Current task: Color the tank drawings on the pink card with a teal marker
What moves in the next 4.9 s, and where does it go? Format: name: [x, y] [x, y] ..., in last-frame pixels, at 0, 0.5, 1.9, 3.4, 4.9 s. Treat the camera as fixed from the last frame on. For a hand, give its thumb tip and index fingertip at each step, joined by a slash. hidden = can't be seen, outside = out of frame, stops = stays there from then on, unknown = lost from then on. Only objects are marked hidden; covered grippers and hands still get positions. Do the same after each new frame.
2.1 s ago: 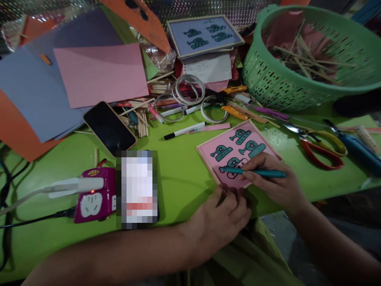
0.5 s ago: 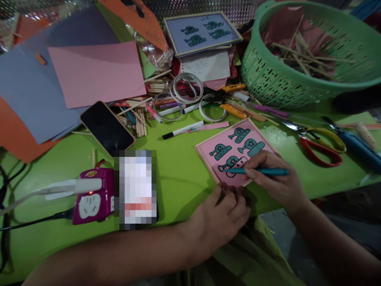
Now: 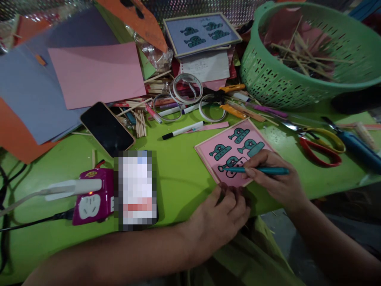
teal marker: [260, 170] [258, 169] [258, 171] [259, 171] [285, 160]
right hand: [243, 167]/[249, 171] [242, 167]/[246, 168] [240, 169]/[246, 171] [240, 168]/[247, 171] [271, 158]/[273, 159]

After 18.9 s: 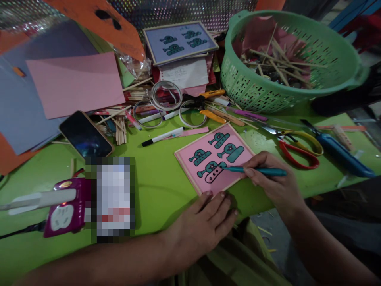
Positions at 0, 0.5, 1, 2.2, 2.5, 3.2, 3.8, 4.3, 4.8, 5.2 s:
right hand: [241, 168]/[247, 171] [241, 169]/[246, 172] [239, 170]/[242, 170] [237, 170]/[241, 170] [237, 172]/[239, 171] [237, 172]/[240, 171] [238, 171]/[242, 171] [239, 170]/[244, 172] stops

